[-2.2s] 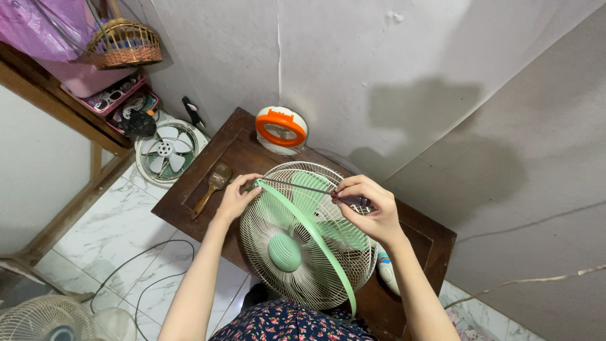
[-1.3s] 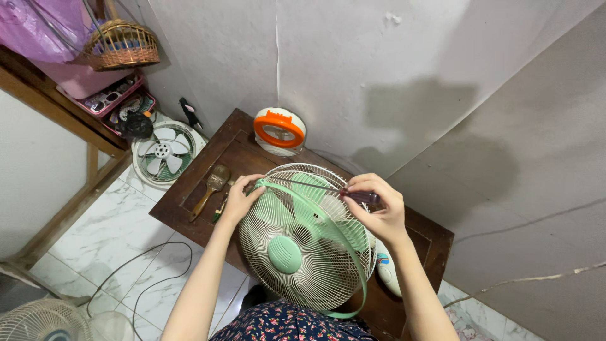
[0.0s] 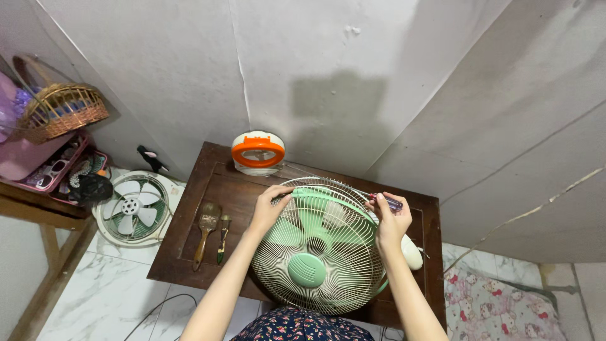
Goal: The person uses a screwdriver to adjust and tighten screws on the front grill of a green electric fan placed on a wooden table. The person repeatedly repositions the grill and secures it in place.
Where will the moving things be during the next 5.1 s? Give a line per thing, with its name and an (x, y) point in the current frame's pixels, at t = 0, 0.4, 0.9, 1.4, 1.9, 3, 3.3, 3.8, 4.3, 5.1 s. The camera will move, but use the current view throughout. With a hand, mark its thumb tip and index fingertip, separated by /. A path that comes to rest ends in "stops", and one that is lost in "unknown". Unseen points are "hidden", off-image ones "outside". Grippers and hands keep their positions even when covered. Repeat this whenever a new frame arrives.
long screwdriver with purple handle: (348, 187) (344, 199) (360, 210) (372, 217) (366, 206) (348, 202) (349, 203) (354, 209) stops
green plastic grill rim band: (327, 196) (325, 196) (336, 202) (342, 206) (334, 204) (318, 201) (318, 204) (325, 212) (333, 215) (334, 223)
white wire front fan grill with green hub: (312, 258) (308, 258) (314, 259) (320, 263) (315, 262) (296, 251) (294, 251) (301, 260) (307, 262) (315, 271)
left hand: (290, 197)/(292, 188) (297, 196)/(299, 187) (322, 203)/(321, 194) (336, 209)/(335, 200) (327, 206)/(328, 192) (319, 202)/(319, 193) (321, 205)/(320, 197) (317, 213)/(321, 204) (324, 217)/(327, 209) (329, 228)/(331, 216)
right hand: (381, 195)/(384, 193) (375, 209)/(379, 205) (393, 229)/(395, 225) (409, 239)/(408, 236) (402, 229)/(401, 227) (386, 223)/(384, 224) (386, 225)/(385, 227) (389, 225)/(389, 227) (393, 227)/(391, 229) (395, 225)/(393, 226)

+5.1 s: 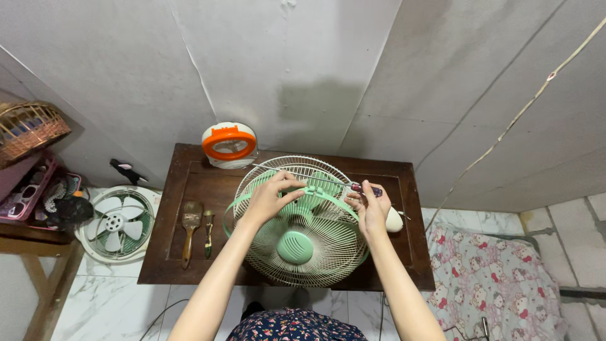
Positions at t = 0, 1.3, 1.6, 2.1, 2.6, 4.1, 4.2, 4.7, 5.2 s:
long screwdriver with purple handle: (325, 180) (321, 181) (321, 174) (318, 167) (315, 173) (308, 177) (307, 178) (295, 196) (286, 199)
green plastic grill rim band: (309, 191) (306, 190) (305, 186) (302, 182) (299, 181) (301, 178) stops
left hand: (303, 195)/(304, 185) (316, 193)/(309, 185) (316, 190)/(306, 176) (311, 184)/(289, 161) (309, 183)/(289, 155) (307, 180)/(284, 165) (309, 180)/(285, 167) (291, 184)/(281, 172) (282, 173)/(275, 170)
right hand: (367, 183)/(366, 185) (357, 182)/(357, 183) (360, 179)/(360, 180) (354, 179)/(354, 177) (353, 179)/(353, 176) (328, 191)/(376, 173) (327, 193)/(344, 177) (321, 189)/(317, 178) (319, 187)/(316, 178)

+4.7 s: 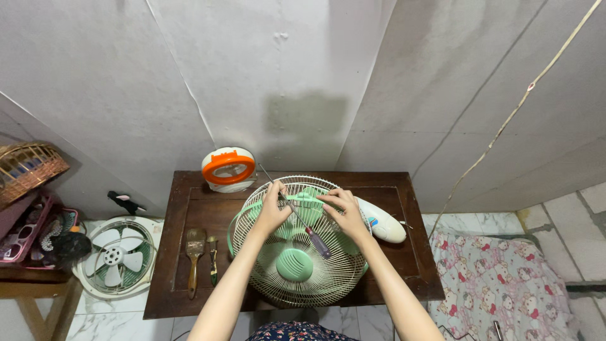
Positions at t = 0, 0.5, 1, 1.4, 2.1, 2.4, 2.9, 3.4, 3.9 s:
long screwdriver with purple handle: (298, 217) (290, 220) (279, 218) (276, 218) (242, 188) (240, 190) (227, 185) (231, 179) (233, 179)
left hand: (293, 205)/(282, 194) (283, 195)/(276, 193) (281, 193)/(280, 187) (281, 195)/(279, 190) (250, 192)/(245, 185) (252, 191)/(249, 180) (258, 190)/(263, 185) stops
right hand: (323, 207)/(318, 197) (321, 206)/(317, 197) (316, 205)/(310, 188) stops

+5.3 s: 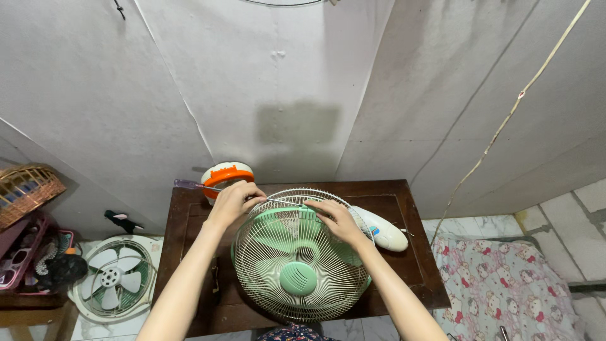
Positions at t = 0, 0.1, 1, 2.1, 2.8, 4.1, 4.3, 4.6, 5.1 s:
long screwdriver with purple handle: (235, 193) (235, 195) (234, 197) (238, 206) (235, 205) (237, 205) (237, 207) stops
left hand: (263, 199)/(262, 196) (263, 200)/(263, 196) (266, 199)/(262, 199) (273, 210)/(267, 207) (276, 205)/(271, 207) (278, 209)/(272, 208) (280, 209)/(275, 208) (280, 211)/(277, 208) (282, 214)/(277, 210)
right hand: (317, 215)/(306, 201) (316, 214)/(307, 201) (313, 209)/(311, 200) (317, 212)/(315, 202) (317, 214)/(314, 205) stops

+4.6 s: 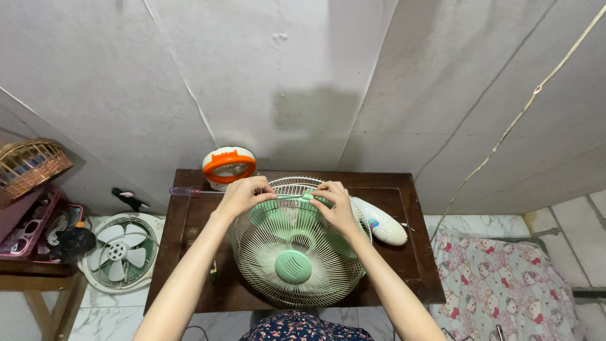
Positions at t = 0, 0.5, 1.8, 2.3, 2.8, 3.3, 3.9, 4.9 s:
long screwdriver with purple handle: (232, 194) (233, 195) (241, 187) (243, 190) (242, 185) (239, 187) (240, 185) (235, 191)
left hand: (275, 197)/(271, 195) (276, 201)/(272, 196) (282, 197)/(275, 191) (282, 195)/(278, 193) (283, 194)/(279, 191) (285, 197)/(281, 193) (286, 195)/(276, 191) (287, 200)/(276, 195)

